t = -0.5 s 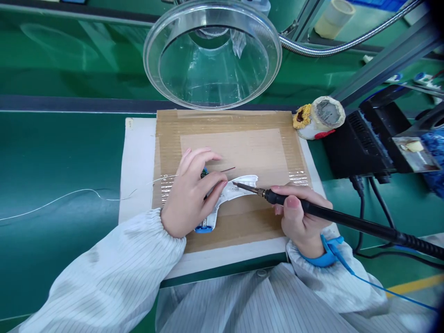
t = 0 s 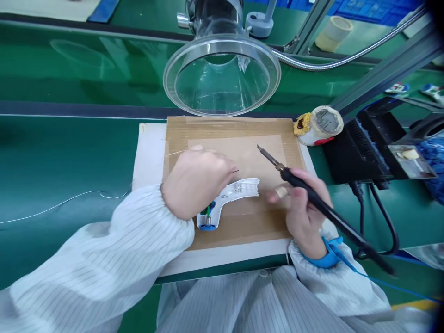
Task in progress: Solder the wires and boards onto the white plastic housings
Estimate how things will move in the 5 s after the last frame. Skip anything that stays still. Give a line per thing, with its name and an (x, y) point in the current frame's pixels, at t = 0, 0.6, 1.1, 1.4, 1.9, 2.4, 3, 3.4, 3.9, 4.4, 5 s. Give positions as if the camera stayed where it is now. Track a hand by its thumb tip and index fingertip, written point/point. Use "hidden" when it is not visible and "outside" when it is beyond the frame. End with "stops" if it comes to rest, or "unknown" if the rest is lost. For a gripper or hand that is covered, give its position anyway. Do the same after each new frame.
black soldering iron: (316, 199) (297, 206) (315, 217) (318, 217) (270, 199) (268, 198) (322, 215) (322, 214) (331, 205) (334, 207) (329, 209)
thin silver solder wire: (125, 194) (132, 189) stops
left hand: (229, 166)/(227, 174) (223, 185)/(226, 190) (226, 186)/(229, 190) (227, 185)/(229, 189) (226, 185)/(228, 190) (224, 186)/(227, 193) (226, 185)/(228, 191) (227, 185)/(228, 192) (226, 185)/(228, 192) (224, 183)/(227, 191) (223, 183)/(226, 191)
right hand: (291, 189)/(285, 171) (270, 192)/(268, 176) (282, 203)/(269, 198) (293, 203)/(275, 198) (251, 193)/(245, 175) (248, 194)/(243, 177) (284, 199)/(271, 195) (290, 198)/(274, 197) (305, 189)/(292, 182) (296, 189)/(296, 183) (291, 189)/(294, 182)

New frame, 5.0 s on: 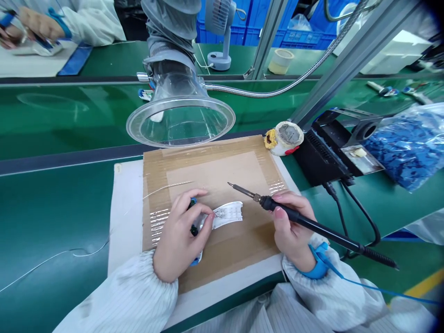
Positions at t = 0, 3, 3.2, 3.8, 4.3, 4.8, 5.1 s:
black soldering iron: (305, 222) (271, 202) (274, 217) (261, 230) (260, 220) (307, 241) (303, 242)
thin silver solder wire: (108, 240) (108, 240) (108, 240) (108, 240) (63, 266) (102, 244) (102, 243)
white plastic housing with boards: (210, 220) (98, 120) stops
right hand: (271, 207)/(271, 200) (262, 204)/(257, 192) (250, 214)/(246, 202) (242, 233)/(232, 212) (239, 224)/(231, 202) (281, 227)/(265, 226) (270, 230)/(258, 230)

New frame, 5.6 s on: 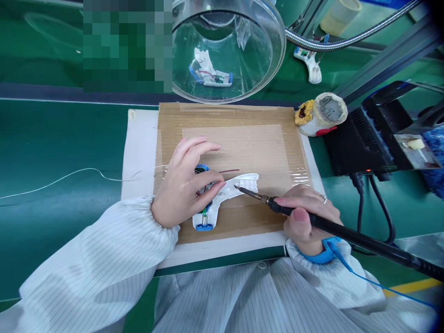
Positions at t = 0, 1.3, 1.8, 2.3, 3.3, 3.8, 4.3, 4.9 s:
black soldering iron: (325, 224) (323, 219) (326, 222) (290, 196) (318, 211) (309, 205) (275, 195) (276, 197)
thin silver solder wire: (114, 179) (119, 180) (115, 191) (112, 184) stops
left hand: (220, 179)/(220, 184) (225, 183)/(224, 184) (213, 167)/(217, 170) unknown
right hand: (289, 206)/(272, 203) (295, 203)/(275, 201) (299, 207)/(278, 202) (265, 184)/(265, 167) (283, 197)/(272, 192) (281, 191)/(280, 173) (251, 188)/(248, 173) (257, 190)/(252, 174)

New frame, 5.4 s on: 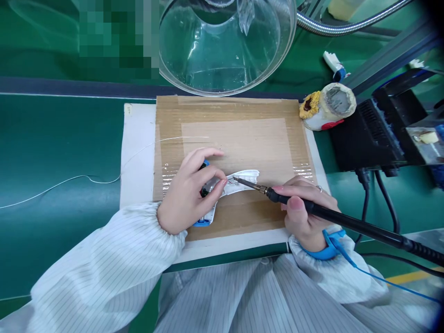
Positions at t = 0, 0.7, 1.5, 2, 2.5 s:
black soldering iron: (323, 212) (275, 190) (293, 201) (285, 186) (278, 174)
thin silver solder wire: (113, 181) (113, 181) (113, 181) (113, 181) (86, 170)
white plastic housing with boards: (221, 188) (222, 187) (207, 188) hidden hidden
left hand: (222, 179)/(225, 184) (222, 178)/(225, 184) (204, 176)/(203, 177) (98, 103)/(107, 110) (204, 159)/(216, 162)
right hand: (287, 198)/(272, 191) (245, 192)/(250, 165) (252, 196)/(272, 171) unknown

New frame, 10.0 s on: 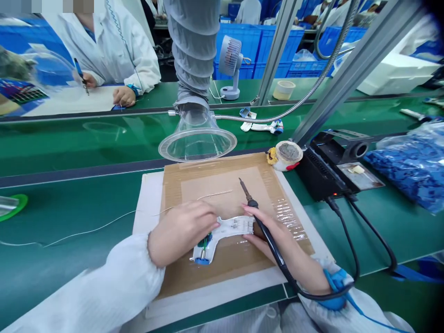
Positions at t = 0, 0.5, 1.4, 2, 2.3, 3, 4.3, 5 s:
black soldering iron: (265, 231) (264, 224) (293, 244) (291, 248) (293, 243) (293, 249) (292, 236) (284, 227)
thin silver solder wire: (121, 216) (124, 213) (137, 204) (142, 204) (142, 207) (144, 209) (145, 208) (139, 207)
left hand: (217, 221)/(217, 228) (219, 190)/(218, 193) (219, 222)/(220, 226) (221, 221)/(222, 225) (220, 216)/(223, 218) (218, 216)/(222, 216) (220, 215)/(223, 216) (210, 199)/(215, 199)
right hand: (248, 233)/(242, 208) (248, 233)/(243, 204) (268, 233)/(259, 232) (264, 235)/(254, 234) (268, 231)/(257, 227) (271, 238)/(259, 234) (263, 223)/(255, 222) (263, 219)/(256, 202)

